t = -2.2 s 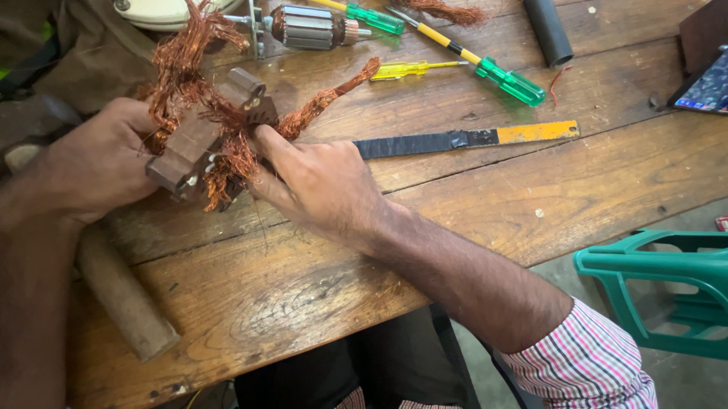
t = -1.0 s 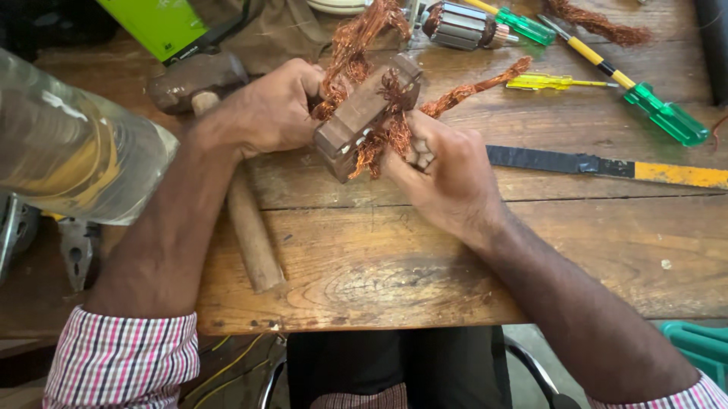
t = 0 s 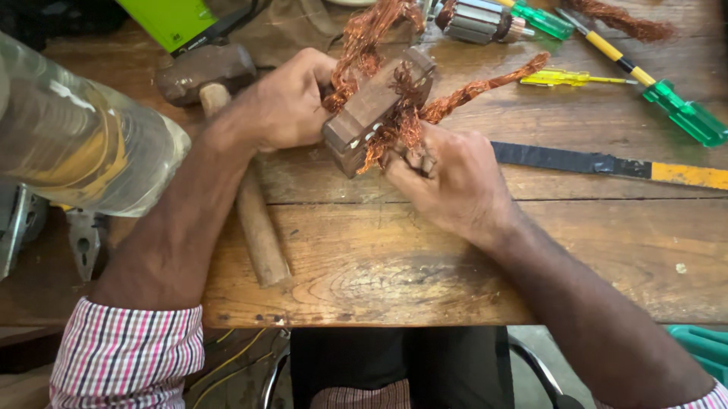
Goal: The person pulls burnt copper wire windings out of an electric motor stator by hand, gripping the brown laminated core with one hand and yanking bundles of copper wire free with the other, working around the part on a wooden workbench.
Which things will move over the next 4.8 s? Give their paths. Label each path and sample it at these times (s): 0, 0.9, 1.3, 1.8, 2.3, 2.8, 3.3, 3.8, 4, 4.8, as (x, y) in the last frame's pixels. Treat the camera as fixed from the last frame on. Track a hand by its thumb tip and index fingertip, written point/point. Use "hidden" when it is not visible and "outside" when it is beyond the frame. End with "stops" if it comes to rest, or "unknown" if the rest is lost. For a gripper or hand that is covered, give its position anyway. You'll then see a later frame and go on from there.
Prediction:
left hand: (357, 116)/(349, 89) (359, 134)/(358, 131) (341, 146)/(360, 130) (354, 143)/(370, 128) (354, 140)/(372, 130) (346, 143)/(363, 138) (357, 147)/(377, 126) (356, 139)/(369, 125) (358, 137)/(372, 126) (367, 132)/(383, 118)
right hand: (398, 155)/(402, 157) (399, 153)/(410, 142) (395, 156)/(416, 112) (395, 163)/(406, 135) (397, 166)/(409, 132) (404, 150)/(413, 118) (398, 150)/(412, 116) (392, 160)/(402, 131) (391, 161)/(407, 121) (398, 158)/(412, 149)

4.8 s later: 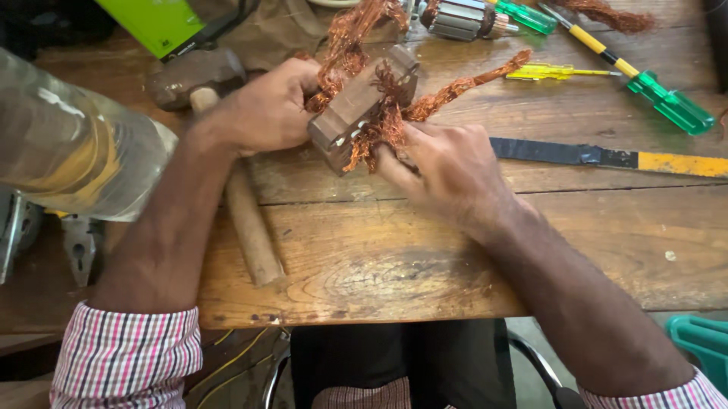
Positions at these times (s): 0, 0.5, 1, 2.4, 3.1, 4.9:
left hand: (352, 127)/(368, 112) (355, 128)/(371, 115) (344, 129)/(360, 119) (331, 124)/(348, 103) (329, 133)/(359, 115) (352, 134)/(370, 103)
right hand: (384, 151)/(398, 142) (375, 148)/(404, 135) (383, 155)/(405, 161) (387, 153)/(410, 171) (383, 153)/(392, 140) outside

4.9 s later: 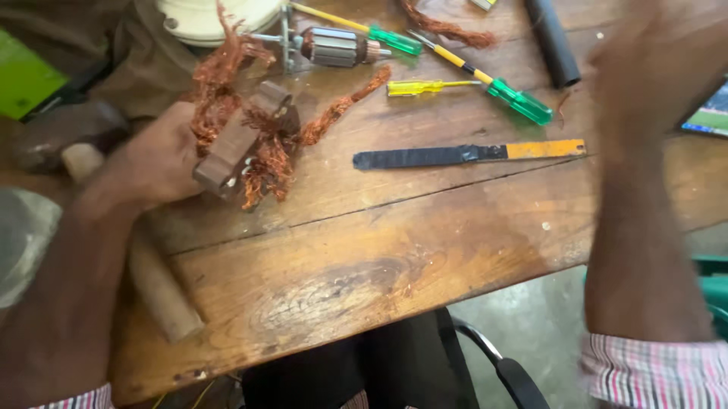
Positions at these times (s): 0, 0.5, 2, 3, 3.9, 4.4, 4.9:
brown motor stator with copper windings: (247, 142) (248, 144) (263, 135) (251, 141) stops
left hand: (247, 171)/(260, 139) (234, 158)/(234, 130) (220, 158)/(239, 128) (215, 156)/(249, 134) (244, 173)/(262, 158) (246, 173)/(248, 168) (235, 167)/(255, 151)
right hand: outside/(609, 10) outside (283, 173)/(293, 170) (277, 180)/(287, 166) (283, 180)/(290, 151) (288, 169)/(288, 131) (282, 177)/(291, 140)

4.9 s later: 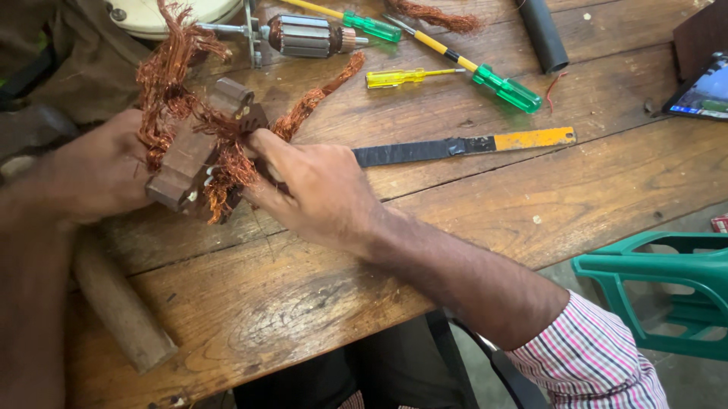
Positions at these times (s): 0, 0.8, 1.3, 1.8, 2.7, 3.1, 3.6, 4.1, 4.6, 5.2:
left hand: (197, 178)/(219, 158) (197, 173)/(209, 122) (211, 168)/(225, 128) (205, 165)/(220, 149) (209, 170)/(221, 157) (211, 172)/(229, 151) (208, 185)/(221, 169) (213, 187)/(238, 166) (219, 185)/(241, 153) (219, 180)/(239, 168)
right hand: (249, 189)/(257, 146) (252, 200)/(271, 176) (274, 177)/(285, 171) (245, 196)/(252, 176) (250, 187)/(265, 157) (251, 195)/(266, 176) (254, 195)/(264, 161) (255, 175)/(260, 139) (244, 188)/(258, 153) (251, 196)/(262, 166)

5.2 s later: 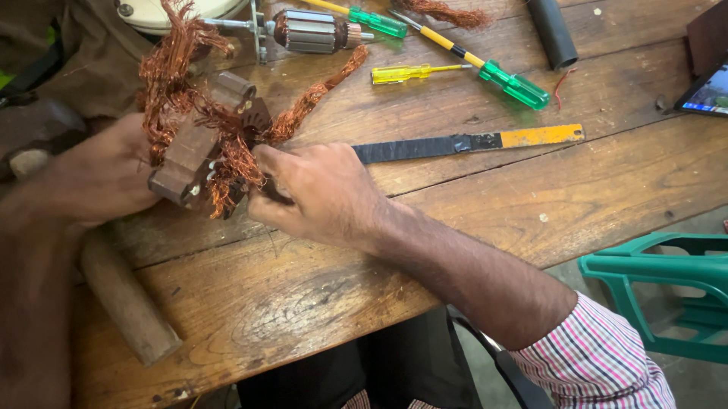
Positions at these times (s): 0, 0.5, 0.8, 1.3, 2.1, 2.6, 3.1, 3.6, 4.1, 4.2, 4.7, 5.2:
left hand: (220, 174)/(240, 162) (210, 175)/(220, 159) (219, 171)/(230, 155) (220, 174)/(237, 164) (217, 181)/(237, 156) (216, 173)/(224, 152) (210, 166)/(226, 159) (161, 177)/(205, 125) (179, 171)/(215, 132) (177, 172)/(215, 131) (185, 166)/(211, 128) (194, 162)/(207, 126)
right hand: (251, 190)/(264, 160) (247, 191)/(255, 153) (249, 185)/(261, 166) (254, 184)/(265, 164) (237, 180)/(250, 145) (266, 185)/(250, 147) (241, 186)/(250, 140) (261, 177)/(270, 153) (252, 185)/(272, 173) (254, 186)/(262, 154) (242, 190)/(249, 172) (256, 189)/(281, 184)

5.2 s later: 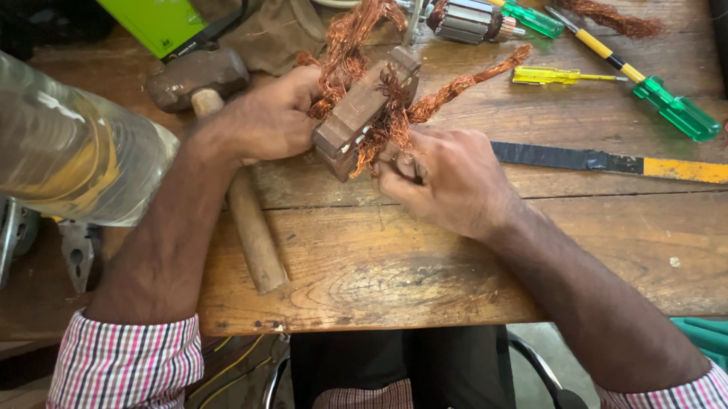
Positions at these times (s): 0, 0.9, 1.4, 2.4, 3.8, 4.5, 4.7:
left hand: (339, 128)/(355, 98) (358, 135)/(374, 120) (347, 123)/(366, 110) (353, 139)/(369, 111) (349, 141)/(365, 131) (360, 141)/(374, 120) (358, 137)/(373, 117)
right hand: (389, 165)/(409, 165) (394, 152)/(407, 143) (388, 161)/(403, 166) (396, 149)/(414, 135) (391, 168)/(400, 146) (396, 172)/(409, 148) (392, 163)/(403, 130)

